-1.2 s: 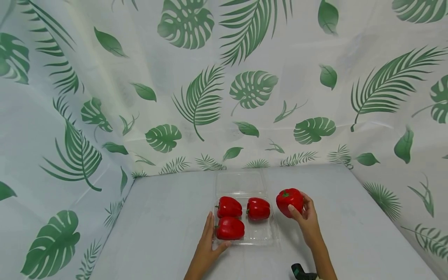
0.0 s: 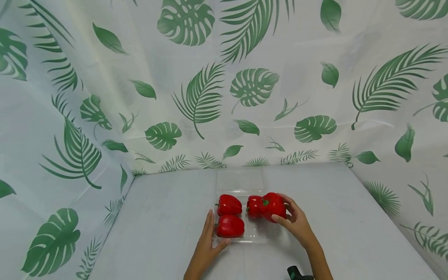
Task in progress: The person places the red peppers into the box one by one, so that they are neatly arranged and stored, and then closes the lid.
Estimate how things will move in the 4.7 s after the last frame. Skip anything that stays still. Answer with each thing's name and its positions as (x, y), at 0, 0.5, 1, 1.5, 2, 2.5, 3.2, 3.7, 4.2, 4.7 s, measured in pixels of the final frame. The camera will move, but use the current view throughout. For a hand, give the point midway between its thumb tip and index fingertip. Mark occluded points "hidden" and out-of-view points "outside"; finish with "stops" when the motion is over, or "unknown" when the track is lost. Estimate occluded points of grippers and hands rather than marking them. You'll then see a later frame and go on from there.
red bell pepper: (272, 207) (266, 213) (263, 219) (262, 222) (261, 225) stops
right hand: (282, 205) (274, 211) (269, 217) (265, 221) (263, 223) (263, 223) (262, 224) (262, 223) (263, 223) (267, 218)

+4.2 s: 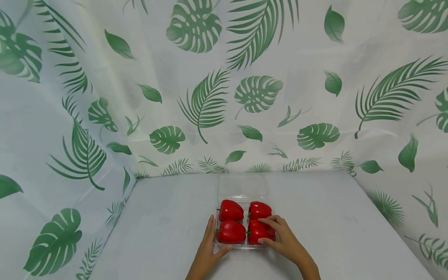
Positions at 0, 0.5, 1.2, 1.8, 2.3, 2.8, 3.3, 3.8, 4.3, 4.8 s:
clear plastic hinged box lid: (243, 186) (243, 186) (243, 186) (243, 186) (243, 186) (243, 186) (243, 183) (243, 178) (244, 172) (244, 173)
right hand: (265, 229) (269, 225) (273, 217) (282, 196) (278, 190) stops

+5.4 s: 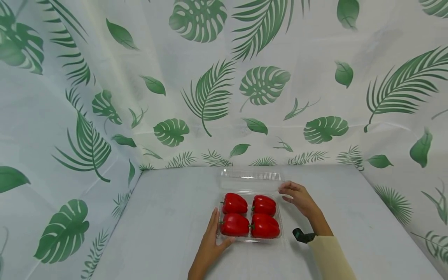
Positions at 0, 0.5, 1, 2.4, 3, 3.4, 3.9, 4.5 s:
clear plastic hinged box lid: (251, 180) (251, 202) (250, 211) (250, 214) stops
left hand: (234, 221) (234, 221) (231, 222) (229, 222) (228, 221) stops
right hand: (288, 189) (288, 196) (288, 199) (292, 241) (291, 241) (293, 241) (293, 241) (293, 210)

